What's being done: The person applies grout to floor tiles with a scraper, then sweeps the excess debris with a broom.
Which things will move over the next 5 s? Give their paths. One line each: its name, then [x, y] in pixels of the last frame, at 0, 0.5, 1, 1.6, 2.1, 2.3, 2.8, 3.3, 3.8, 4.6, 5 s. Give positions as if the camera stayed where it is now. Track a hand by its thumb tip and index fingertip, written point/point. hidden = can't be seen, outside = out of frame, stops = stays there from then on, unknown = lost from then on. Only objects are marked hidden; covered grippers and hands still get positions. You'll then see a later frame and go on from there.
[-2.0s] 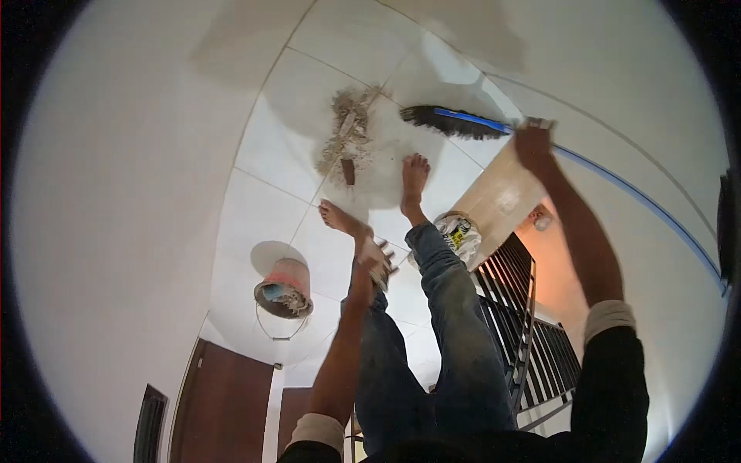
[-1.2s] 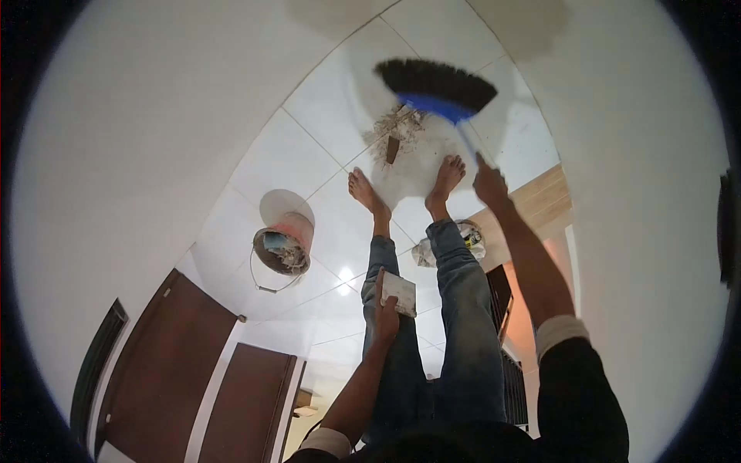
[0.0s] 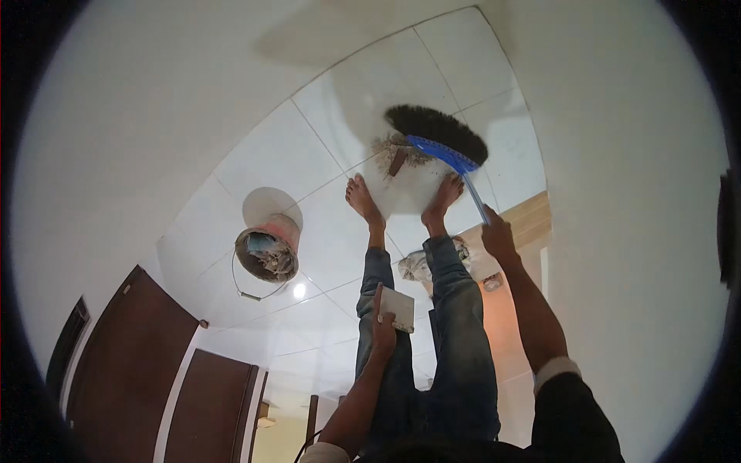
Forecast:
blue broom with black bristles: [443, 149] [445, 59] [420, 87] [388, 115] [369, 73] [375, 97] [256, 177] [315, 118] [386, 75] [491, 122] [440, 86]
flat rectangular scraper: [396, 308] [402, 307] [400, 307] [410, 307] [407, 307] [401, 301] [342, 312] [328, 304] [321, 302] [367, 309] [362, 300]
left hand: [393, 314]/[382, 291] [399, 312]/[389, 292] [397, 313]/[386, 292] [400, 315]/[399, 307] [402, 316]/[395, 298] [393, 304]/[387, 288] [336, 316]/[326, 298] [321, 309]/[313, 287] [316, 307]/[308, 285] [362, 312]/[355, 287] [356, 306]/[350, 282]
right hand: [486, 221]/[487, 201] [476, 121]/[479, 117] [477, 155]/[474, 131] [480, 145]/[463, 123] [459, 118]/[446, 97] [458, 130]/[443, 110] [306, 205]/[305, 209] [371, 178]/[368, 184] [404, 136]/[403, 149] [492, 185]/[499, 169] [484, 153]/[480, 129]

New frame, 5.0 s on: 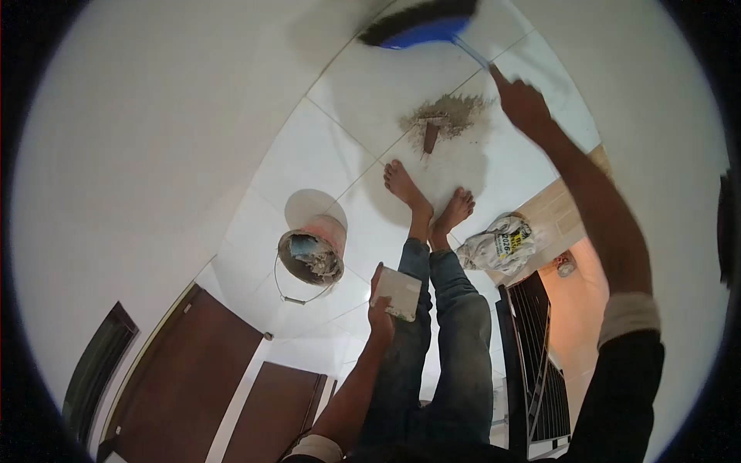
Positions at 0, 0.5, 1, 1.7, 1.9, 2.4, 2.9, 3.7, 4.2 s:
blue broom with black bristles: [431, 30] [373, 26] [472, 86] [574, 128] [511, 155] [454, 70] [557, 137] [375, 203] [364, 164]
flat rectangular scraper: [397, 292] [385, 289] [379, 298] [407, 301] [412, 305] [409, 316] [368, 338] [351, 330] [336, 335]
brown-handled putty knife: [431, 135] [431, 135] [431, 135] [431, 135] [431, 135] [431, 135] [431, 135] [431, 135] [498, 112]
pile of grout debris: [448, 115] [448, 115] [438, 120] [466, 120] [453, 122] [441, 123] stops
left hand: [389, 299]/[383, 272] [377, 296]/[370, 273] [371, 304]/[365, 279] [399, 305]/[393, 277] [405, 308]/[397, 280] [396, 323]/[388, 298] [359, 343]/[352, 315] [342, 337]/[340, 315] [328, 341]/[324, 315]
right hand: [507, 92]/[493, 65] [476, 42]/[452, 24] [555, 171]/[548, 143] [568, 210]/[574, 196] [532, 236]/[538, 217] [497, 136]/[497, 116] [563, 222]/[567, 206] [418, 269]/[425, 248] [425, 259]/[427, 238]

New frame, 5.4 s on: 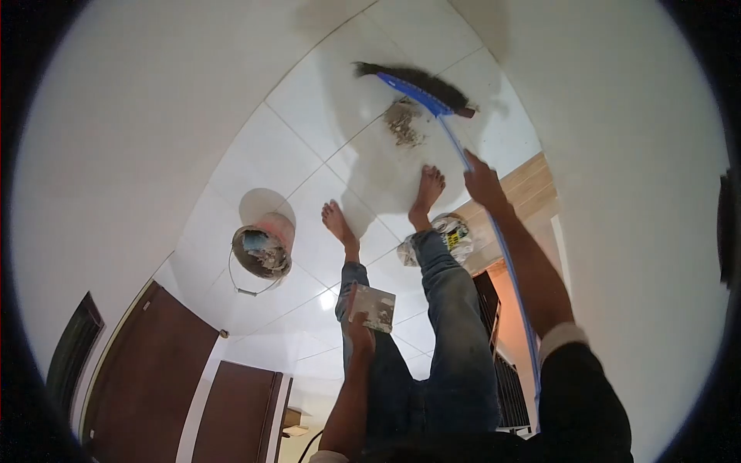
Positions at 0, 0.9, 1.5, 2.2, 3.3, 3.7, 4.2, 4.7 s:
blue broom with black bristles: [420, 94] [425, 76] [479, 96] [500, 138] [382, 179] [387, 154] [362, 123] [376, 74]
flat rectangular scraper: [372, 308] [400, 300] [356, 312] [334, 313] [324, 313] [315, 317] [318, 313] [331, 312]
left hand: [365, 314]/[354, 289] [394, 304]/[382, 273] [348, 317]/[340, 290] [326, 319]/[320, 294] [315, 320]/[309, 298] [309, 323]/[303, 301] [311, 322]/[303, 301] [325, 319]/[318, 297]
right hand: [465, 167]/[467, 143] [468, 139]/[469, 123] [505, 204]/[509, 185] [497, 238]/[504, 218] [433, 262]/[431, 241] [420, 244]/[417, 225] [377, 193]/[376, 183] [393, 133]/[390, 143]

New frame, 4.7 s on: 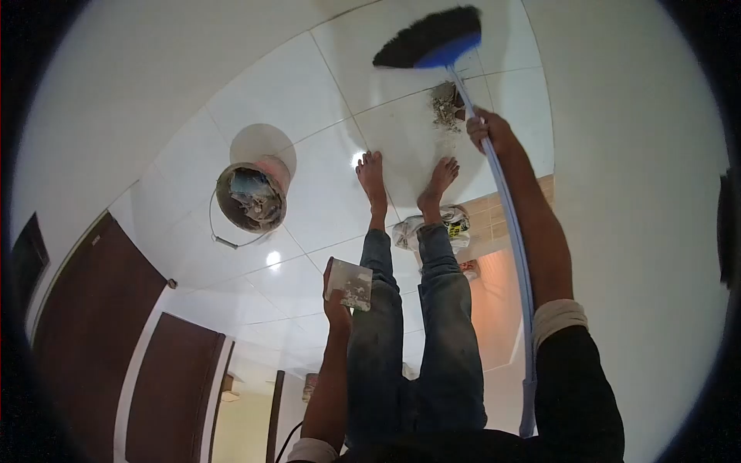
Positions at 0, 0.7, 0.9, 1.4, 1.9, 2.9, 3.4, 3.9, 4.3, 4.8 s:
blue broom with black bristles: [442, 49] [466, 34] [469, 34] [513, 32] [509, 53] stops
flat rectangular scraper: [350, 285] [417, 270] [433, 267] [433, 248] [458, 169] [488, 48] [464, 52] [475, 46] [415, 83] [396, 106]
dirty red bucket: [254, 194] [254, 194] [254, 194] [254, 194] [254, 194] [269, 175] [295, 113] [294, 97] stops
left hand: [343, 293]/[333, 264] [408, 275]/[399, 247] [427, 272]/[412, 244] [429, 257]/[418, 232] [447, 166]/[449, 154] [273, 168]/[278, 163] [332, 86]/[345, 81] [393, 129]/[393, 105] [392, 135]/[380, 112] [386, 137]/[373, 114]
right hand: [478, 111]/[472, 119] [569, 107]/[565, 91] [572, 63]/[571, 62] [596, 45]/[595, 32] [478, 174]/[480, 140] [489, 54]/[499, 47] [473, 55]/[480, 42] [473, 54]/[480, 41] [421, 88]/[419, 75] [400, 113]/[398, 101]

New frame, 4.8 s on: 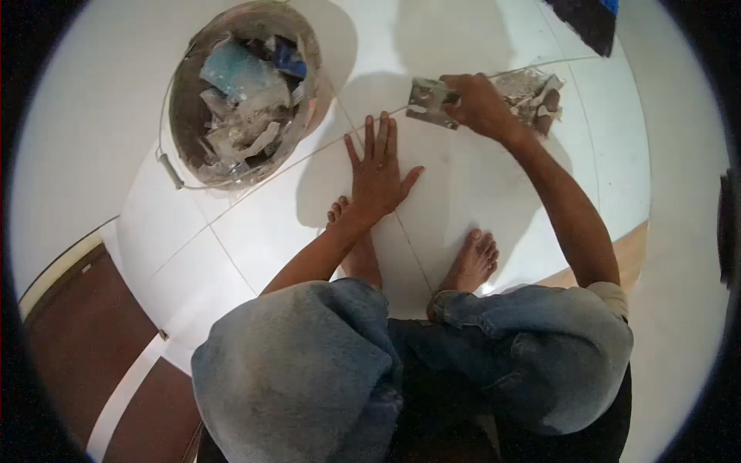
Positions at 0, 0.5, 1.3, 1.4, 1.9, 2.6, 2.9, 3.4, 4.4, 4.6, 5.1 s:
flat rectangular scraper: [432, 102] [566, 63] [555, 137] [555, 140] [291, 13] [559, 61] [511, 111] [529, 79] [540, 144] [530, 121] [235, 33]
brown-handled putty knife: [548, 106] [548, 106] [550, 112] [550, 114] [281, 4] [254, 69] stops
pile of grout debris: [521, 95] [521, 95] [542, 108] [542, 109] [298, 9] [242, 112] stops
left hand: [417, 169]/[389, 122] [492, 160]/[482, 99] [556, 130]/[556, 99] [554, 133]/[554, 100] [284, 39]/[228, 19] [435, 171]/[415, 111] [505, 156]/[488, 86] [484, 155]/[468, 87] [542, 183]/[537, 105] [479, 156]/[446, 87] [411, 196]/[379, 147]
right hand: [442, 115]/[434, 93] [578, 76]/[576, 66] [549, 139]/[542, 133] [549, 143]/[542, 135] [311, 36]/[324, 34] [572, 75]/[566, 62] [538, 119]/[534, 102] [548, 98]/[538, 79] [541, 150]/[533, 143] [539, 130]/[529, 124] [257, 25]/[283, 4]

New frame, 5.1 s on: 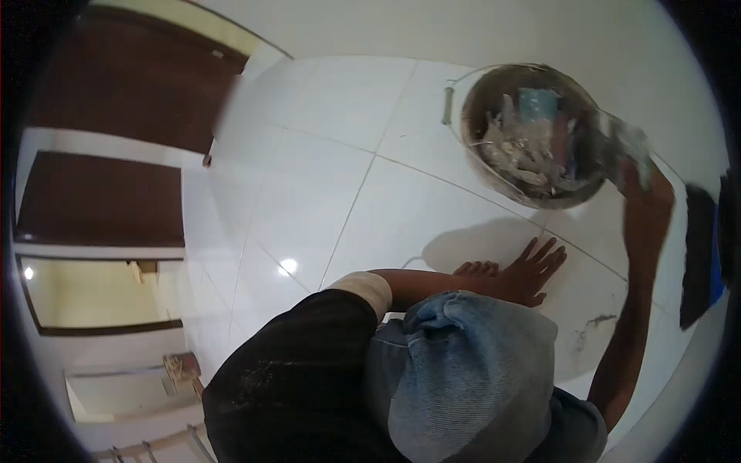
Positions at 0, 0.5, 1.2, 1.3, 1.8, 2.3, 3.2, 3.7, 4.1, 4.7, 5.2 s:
flat rectangular scraper: [617, 145] [662, 308] [661, 292] [643, 288] [657, 285] [640, 295] [613, 436] [612, 416] [618, 417] [635, 405] [620, 396]
left hand: [543, 297]/[563, 254] [559, 311]/[584, 264] [597, 323]/[622, 282] [603, 291]/[621, 251] [604, 283]/[621, 245] [601, 292]/[621, 254] [565, 328]/[608, 294] [576, 350]/[617, 319] stops
right hand: [635, 167]/[639, 165] [660, 316]/[661, 316] [661, 303]/[662, 296] [650, 302]/[650, 293] [665, 301]/[666, 283] [635, 317]/[636, 302] [603, 441]/[613, 438] [600, 430]/[611, 419] [605, 431]/[616, 422] [622, 421]/[630, 414] [611, 403]/[618, 395]

